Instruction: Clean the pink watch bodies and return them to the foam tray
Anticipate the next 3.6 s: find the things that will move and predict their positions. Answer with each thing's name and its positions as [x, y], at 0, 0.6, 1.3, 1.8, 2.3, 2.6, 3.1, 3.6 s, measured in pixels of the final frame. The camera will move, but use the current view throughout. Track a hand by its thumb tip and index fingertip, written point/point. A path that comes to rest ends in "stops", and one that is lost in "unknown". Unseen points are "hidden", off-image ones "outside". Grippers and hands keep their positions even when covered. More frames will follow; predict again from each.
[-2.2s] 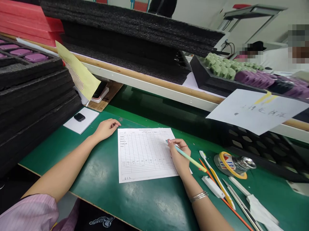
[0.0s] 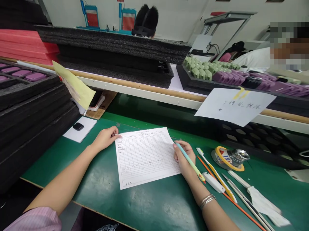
white printed form sheet: [147, 157] [139, 148] [148, 141] [149, 137] [148, 137] stops
pastel blue-green-yellow pen: [190, 161] [182, 158] [197, 161] [198, 163] [197, 163] stops
left hand: [120, 135]/[116, 136] [109, 121]/[109, 125] [115, 123]/[117, 125] [119, 129]/[120, 130] stops
right hand: [175, 142]/[174, 142] [168, 144]/[171, 138] [175, 142]/[173, 142] [177, 141]/[175, 141] [176, 141]/[173, 142] stops

